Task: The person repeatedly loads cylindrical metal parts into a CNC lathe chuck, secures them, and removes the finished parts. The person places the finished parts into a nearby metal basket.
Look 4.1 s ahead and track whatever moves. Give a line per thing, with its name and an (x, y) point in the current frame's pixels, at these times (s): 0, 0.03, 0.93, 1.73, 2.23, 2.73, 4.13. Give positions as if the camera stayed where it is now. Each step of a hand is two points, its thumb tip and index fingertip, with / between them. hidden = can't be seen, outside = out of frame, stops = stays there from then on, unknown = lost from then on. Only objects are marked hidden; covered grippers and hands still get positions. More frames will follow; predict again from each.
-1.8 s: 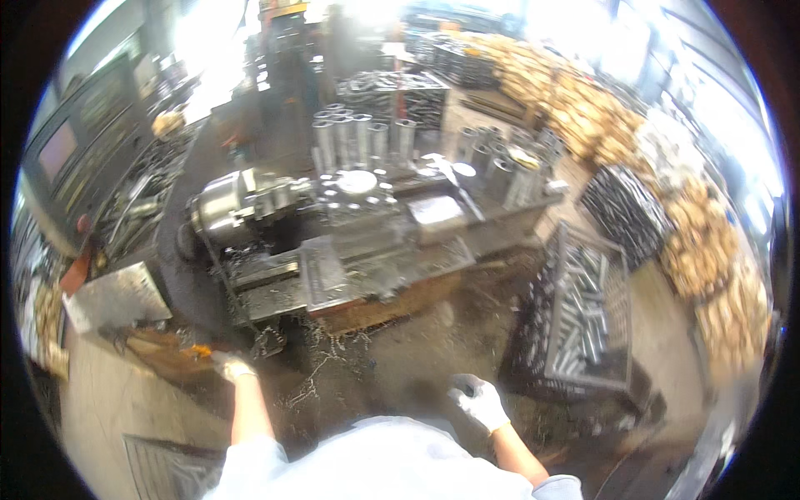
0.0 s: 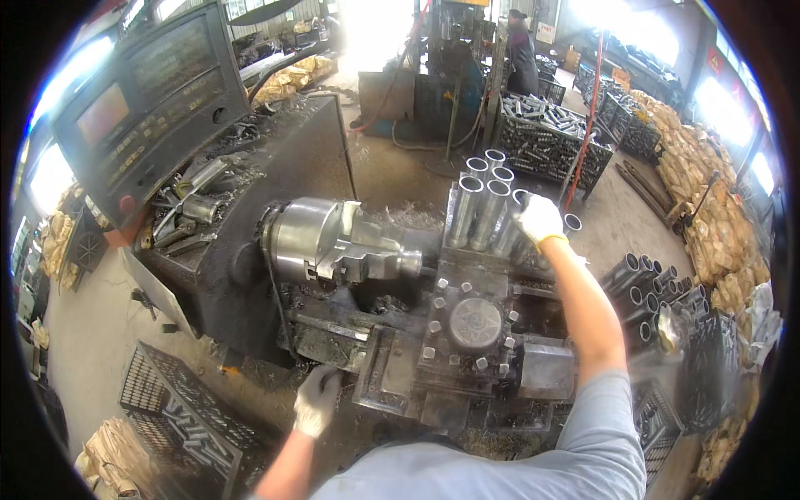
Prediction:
flared steel tube: (511, 222) (511, 224) (365, 322) (400, 355) (400, 355) (368, 349) (413, 267)
flared steel tube: (408, 262) (408, 262) (413, 266) (339, 388) (412, 421) (459, 417) (459, 417)
split steel sleeve half: hidden hidden hidden (353, 401) (340, 397) (351, 340) hidden
left hand: (334, 383)/(333, 374) (343, 371)/(339, 356) (386, 330)/(378, 310) (363, 397)/(367, 387) (345, 382)/(353, 372) (369, 335)/(365, 311) (270, 390)/(273, 390)
right hand: (514, 209)/(524, 205) (512, 211)/(522, 206) (432, 277)/(430, 282) (359, 431)/(380, 384) (396, 436)/(409, 415) (387, 435)/(400, 419) (428, 290)/(433, 269)

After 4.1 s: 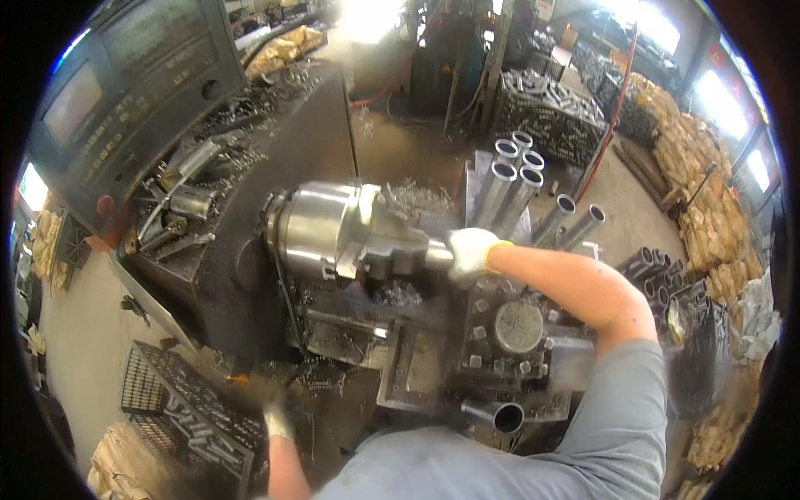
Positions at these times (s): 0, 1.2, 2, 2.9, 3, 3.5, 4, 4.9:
left hand: (278, 385)/(280, 384) (153, 186)/(130, 156) (362, 484)/(355, 475) outside outside outside outside unknown
right hand: (449, 277)/(451, 254) (576, 332)/(575, 304) (470, 414)/(476, 398) outside outside unknown

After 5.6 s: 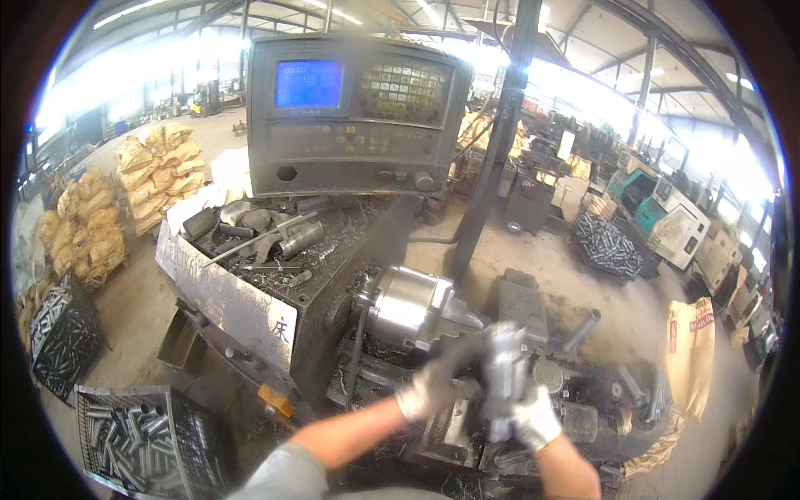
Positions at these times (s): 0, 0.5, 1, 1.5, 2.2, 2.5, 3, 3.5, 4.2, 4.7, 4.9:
flared steel tube: (528, 448) (528, 448) (528, 448) (402, 432) (500, 325) (482, 338) (487, 338) (486, 334) (486, 334) (486, 334) hidden
flared steel tube: (502, 379) (466, 460) hidden hidden hidden hidden hidden hidden hidden hidden hidden
split steel sleeve half: (490, 381) (422, 443) (428, 444) (391, 435) hidden hidden hidden hidden hidden hidden hidden
split steel sleeve half: (515, 379) (508, 419) (508, 419) (459, 425) hidden hidden hidden hidden hidden hidden hidden
left hand: (476, 375)/(472, 339) (415, 421)/(431, 426) (426, 418)/(442, 426) (403, 404)/(417, 418) (355, 423)/(357, 419) (272, 431)/(276, 431) (249, 415)/(259, 420) (334, 304)/(335, 275) (396, 236)/(399, 192) outside outside
right hand: (491, 404)/(494, 381) outside/(469, 498) (523, 487)/(549, 462) (446, 444)/(460, 433) (521, 338)/(520, 319) (487, 357)/(487, 342) (486, 342)/(481, 315) (513, 431)/(513, 415) (424, 474)/(418, 461) (324, 325)/(322, 303) (358, 215)/(372, 200)

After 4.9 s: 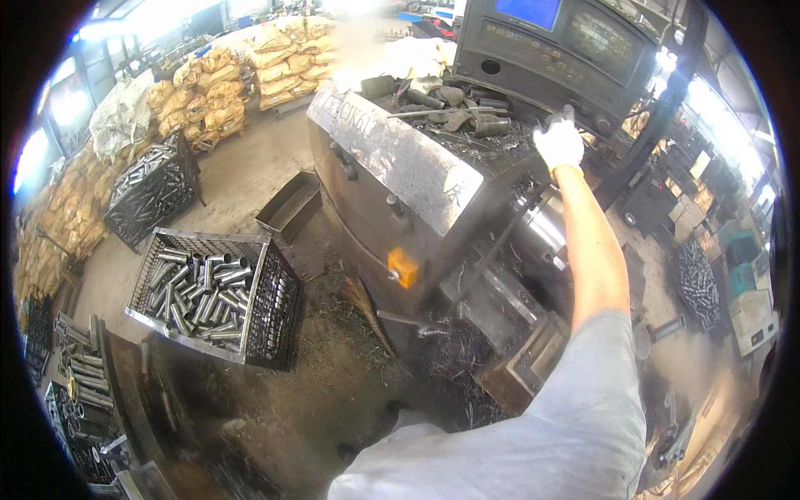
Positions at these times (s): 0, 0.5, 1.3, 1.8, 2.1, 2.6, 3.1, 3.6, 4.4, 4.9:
flared steel tube: hidden hidden hidden hidden hidden (253, 329) (151, 368) outside outside hidden
flared steel tube: hidden hidden hidden hidden hidden hidden (149, 337) outside outside outside
left hand: (286, 473)/(283, 474) outside outside (269, 489)/(277, 493) (249, 458)/(253, 461) (250, 452)/(257, 458) (193, 401)/(174, 404) outside outside unknown
right hand: (538, 128)/(550, 121) (435, 223)/(437, 203) (269, 438)/(270, 433) (249, 316)/(251, 315) (260, 322)/(264, 322) (258, 317)/(263, 310) (160, 350)/(156, 346) outside unknown

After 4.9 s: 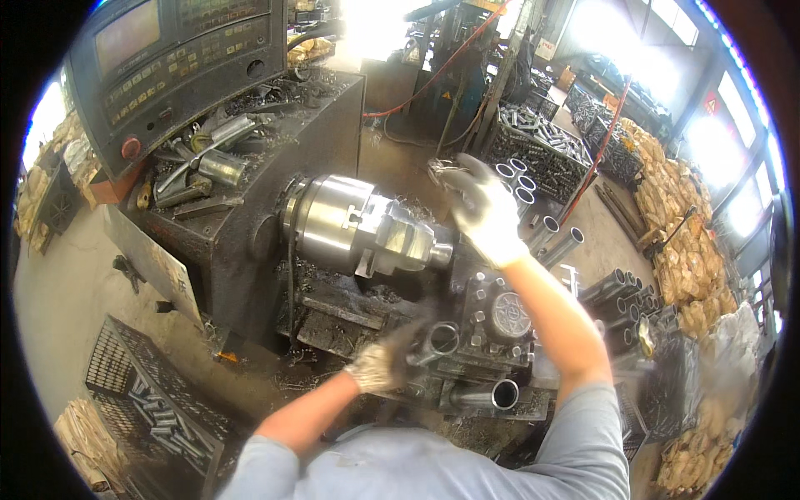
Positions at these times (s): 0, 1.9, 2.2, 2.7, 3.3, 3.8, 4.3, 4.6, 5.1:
flared steel tube: (439, 255) (383, 379) (403, 420) (435, 391) (491, 393) stops
flared steel tube: (485, 396) (485, 396) (485, 396) (495, 394) (318, 379) (375, 329) (439, 252) stops
split steel sleeve half: hidden (378, 385) (363, 392) (338, 386) (307, 378) (403, 354) hidden hidden hidden
split steel sleeve half: hidden (393, 396) (419, 384) (419, 384) (394, 364) (411, 329) hidden hidden hidden
left hand: (421, 359)/(424, 313) (380, 374)/(376, 362) (357, 366)/(371, 369) (447, 406)/(431, 370) (285, 340)/(325, 353) (312, 342)/(346, 310) (259, 379)/(263, 379) (210, 370)/(218, 370) (216, 353)/(222, 360)
right hand: (462, 212)/(453, 195) (387, 421)/(399, 413) (409, 447)/(415, 434) (471, 401)/(485, 376) (391, 376)/(402, 365) (399, 373)/(404, 311) (456, 276)/(454, 251) (444, 275)/(450, 261) (508, 242)/(509, 220)

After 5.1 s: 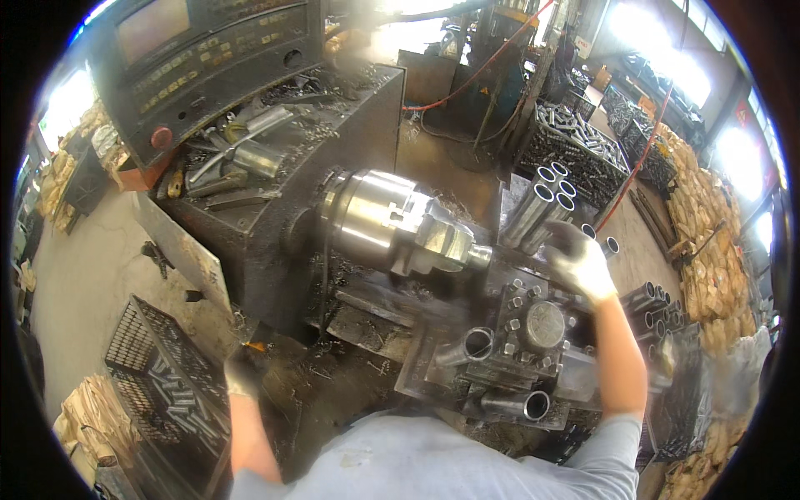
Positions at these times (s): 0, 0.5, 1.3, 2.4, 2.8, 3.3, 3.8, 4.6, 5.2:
left hand: (242, 344)/(248, 351) (214, 207)/(195, 173) (350, 472)/(345, 466) outside outside unknown
right hand: (547, 255)/(548, 231) (605, 379)/(609, 371) (504, 403)/(505, 392) unknown

